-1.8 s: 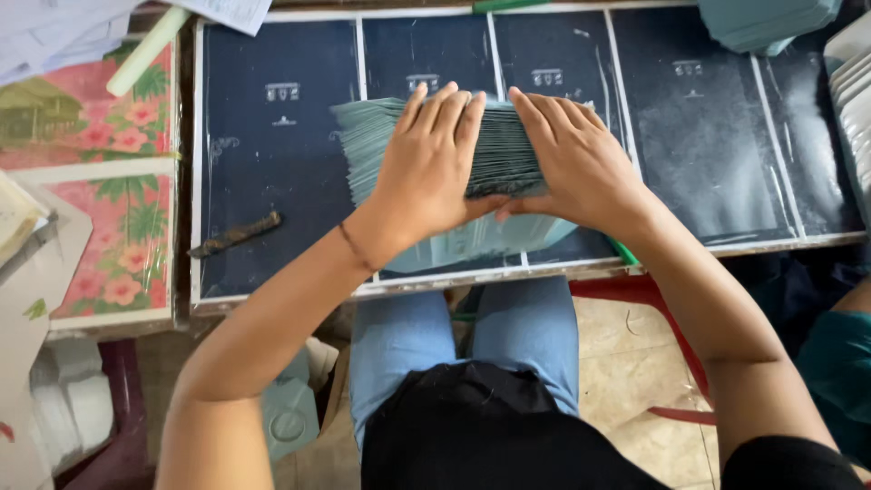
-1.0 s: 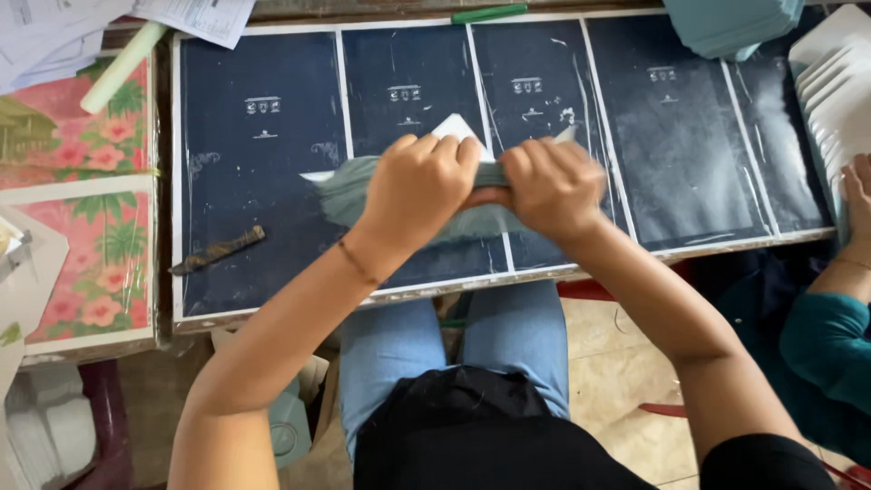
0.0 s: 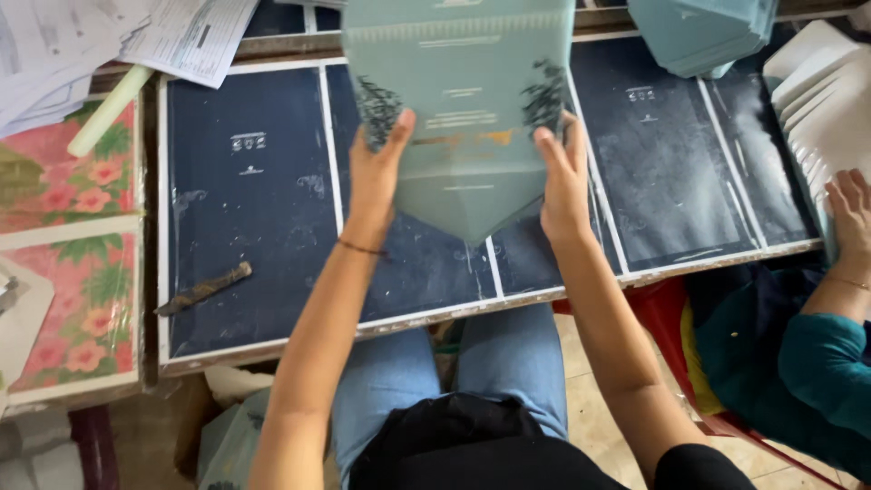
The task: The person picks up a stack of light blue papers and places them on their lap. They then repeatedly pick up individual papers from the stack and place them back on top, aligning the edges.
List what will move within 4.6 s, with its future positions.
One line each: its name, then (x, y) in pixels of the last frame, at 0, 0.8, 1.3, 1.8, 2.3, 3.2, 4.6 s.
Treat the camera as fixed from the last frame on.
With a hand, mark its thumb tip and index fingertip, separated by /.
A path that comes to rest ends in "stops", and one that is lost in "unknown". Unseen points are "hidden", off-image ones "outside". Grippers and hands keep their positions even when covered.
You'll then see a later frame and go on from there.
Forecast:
stack of light blue printed envelope blanks: (463, 109) (410, 200) (435, 192) (437, 201) (413, 212) (585, 84) (577, 85)
stack of light blue envelope blanks with white backs: hidden hidden hidden hidden (355, 3) (355, 3) outside
left hand: (410, 117)/(382, 112) (394, 257)/(293, 128) (378, 209)/(355, 162) (414, 228)/(368, 171) (409, 231)/(368, 193) (510, 113)/(494, 71) outside
right hand: (540, 132)/(545, 116) (440, 208)/(431, 173) (501, 205)/(506, 130) (474, 218)/(491, 127) (429, 228)/(441, 180) (650, 86)/(661, 109) (648, 146)/(658, 141)

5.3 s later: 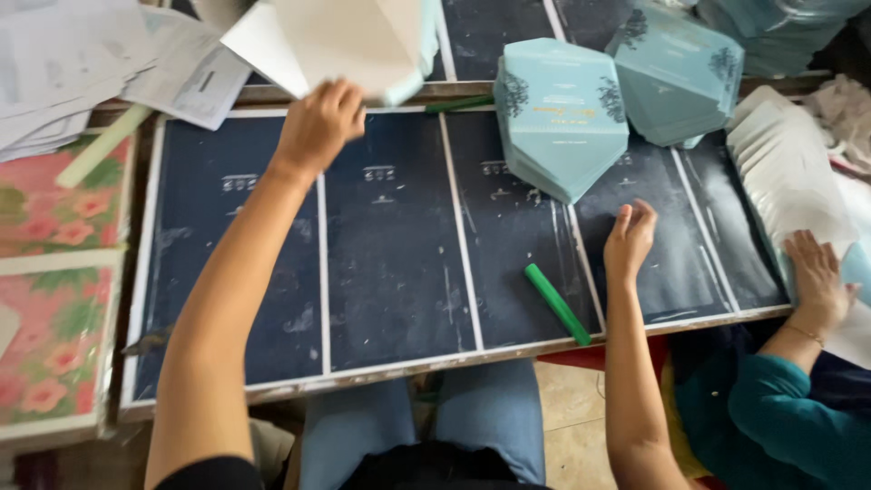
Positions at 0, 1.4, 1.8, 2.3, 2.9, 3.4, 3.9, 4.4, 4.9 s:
stack of light blue envelope blanks with white backs: (338, 38) outside (422, 398) (416, 397) (412, 423) (425, 422) (437, 416) (437, 408) (425, 394)
left hand: (359, 105)/(357, 99) outside (400, 364)/(385, 338) (429, 400)/(392, 334) (460, 486)/outside outside (467, 478)/(470, 487) (445, 459)/(494, 443) (444, 453)/(446, 436)
right hand: (629, 205)/(638, 200) outside (451, 320)/(450, 310) (449, 381)/(444, 347) (465, 392)/(462, 377) (484, 388)/(472, 385) (479, 382)/(474, 365) (506, 354)/(519, 307) (546, 256)/(554, 244)

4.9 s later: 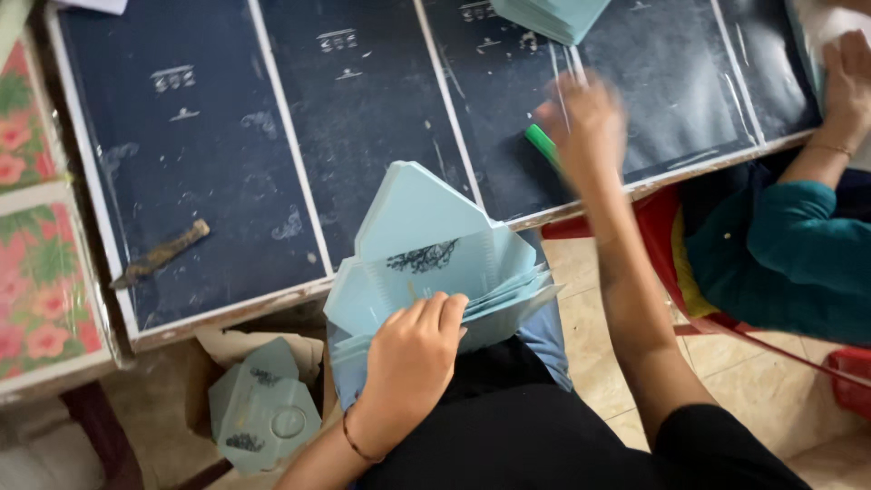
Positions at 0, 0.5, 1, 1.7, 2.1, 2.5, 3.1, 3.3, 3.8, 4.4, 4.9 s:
stack of light blue envelope blanks with white backs: (429, 265) (436, 262) (439, 261) (427, 270) (426, 277) (431, 277) (441, 289) (434, 287) (438, 285) (440, 282) (448, 284)
left hand: (460, 324)/(459, 307) (467, 312)/(467, 290) (461, 312)/(463, 283) (459, 327)/(461, 326) (464, 335)/(466, 336) (457, 332)/(508, 314) (486, 358)/(486, 358) (476, 346)/(483, 340) (478, 344)/(476, 343) (481, 345)/(481, 344) (489, 351)/(489, 345)
right hand: (546, 104)/(554, 86) (564, 115)/(605, 78) (581, 102)/(621, 74) (577, 121)/(599, 77) (460, 269)/(441, 209) (479, 264)/(455, 213) (477, 265)/(469, 245) (525, 310)/(475, 264) (498, 271)/(498, 226) (470, 256)/(466, 216) (501, 308)/(482, 292)

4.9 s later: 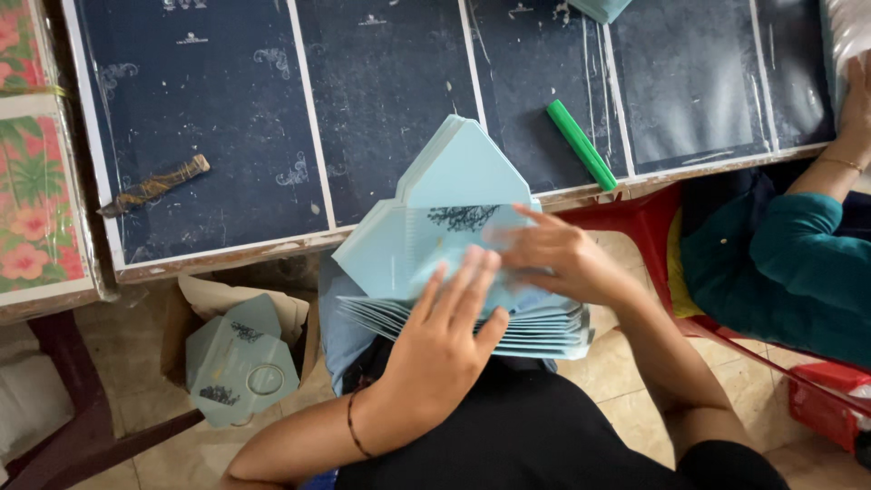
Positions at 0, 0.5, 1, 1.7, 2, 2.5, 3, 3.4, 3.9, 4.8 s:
stack of light blue envelope blanks with white backs: (459, 248) (461, 256) (455, 271) (455, 261) (452, 259) (455, 255) (461, 256) stops
left hand: (494, 317)/(496, 311) (484, 329)/(503, 311) (498, 397)/(551, 327) (494, 400)/(504, 322) (502, 397)/(527, 305) (509, 385)/(551, 300) (509, 391)/(521, 301) (511, 393)/(538, 290) (502, 401)/(500, 328) (506, 402)/(535, 304)
right hand: (508, 279)/(491, 260) (561, 238)/(534, 241) (524, 236)/(521, 194) (493, 237)/(489, 194) (521, 250)/(500, 195) (504, 240)/(499, 177) (501, 235)/(497, 180) (505, 235)/(504, 180) (502, 233)/(500, 200) (504, 236)/(502, 167)

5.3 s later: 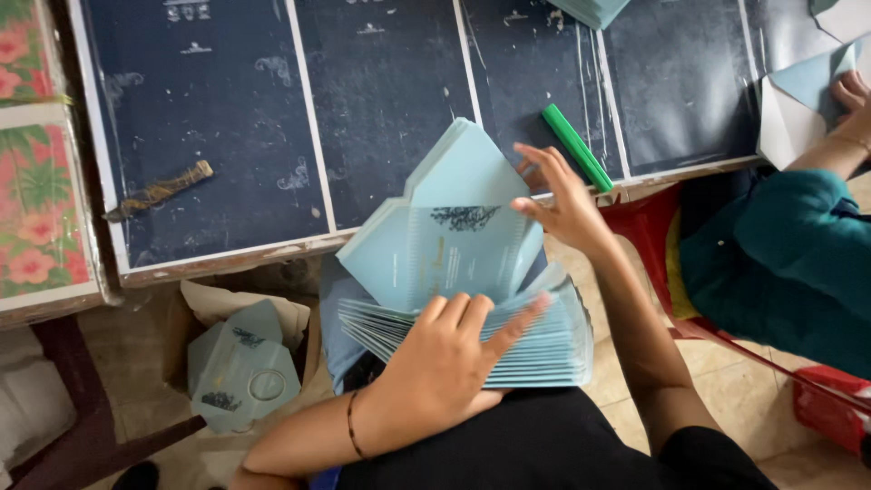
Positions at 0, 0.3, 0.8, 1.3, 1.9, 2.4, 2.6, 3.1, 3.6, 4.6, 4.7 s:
stack of light blue envelope blanks with white backs: (460, 261) (441, 263) (444, 263) (443, 261) (443, 264) (448, 265) (450, 268) (455, 268) stops
left hand: (508, 399)/(546, 300) (492, 388)/(488, 304) (489, 383)/(490, 319) (493, 387)/(487, 307) (491, 392)/(483, 314) (496, 394)/(494, 313) (506, 394)/(503, 282) (521, 414)/(500, 304) (522, 365)/(487, 335) (522, 362)/(497, 312) (523, 363)/(496, 318)
right hand: (514, 204)/(515, 145) (459, 206)/(464, 148) (477, 258)/(452, 239) (486, 256)/(486, 248) (475, 239)/(463, 220) (517, 299)/(483, 263) (492, 233)/(479, 184) (495, 237)/(486, 199) (496, 224)/(488, 211) (497, 227)/(489, 235) (508, 295)/(498, 281)

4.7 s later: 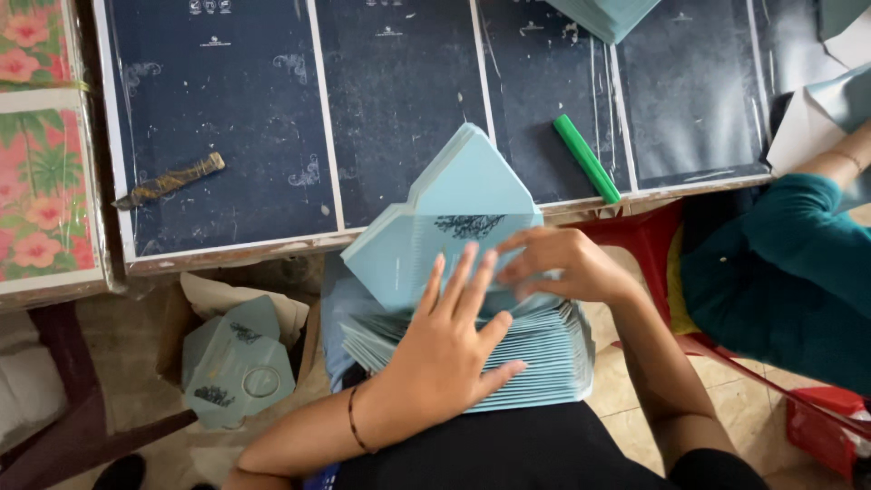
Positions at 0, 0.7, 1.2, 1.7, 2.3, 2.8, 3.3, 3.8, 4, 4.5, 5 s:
left hand: (529, 368)/(503, 321) (527, 366)/(527, 294) (527, 361)/(547, 300) (527, 368)/(502, 321) (519, 352)/(485, 309) (520, 362)/(486, 321) (515, 360)/(481, 314) (521, 359)/(481, 318) (520, 358)/(519, 286) (522, 364)/(496, 291) (525, 365)/(485, 312)
right hand: (516, 299)/(505, 285) (508, 235)/(500, 189) (521, 244)/(524, 258) (510, 290)/(491, 265) (444, 225)/(447, 149) (491, 275)/(471, 258) (506, 263)/(501, 267) (507, 283)/(493, 268) (497, 234)/(490, 186) (500, 235)/(493, 188) (519, 224)/(522, 204)

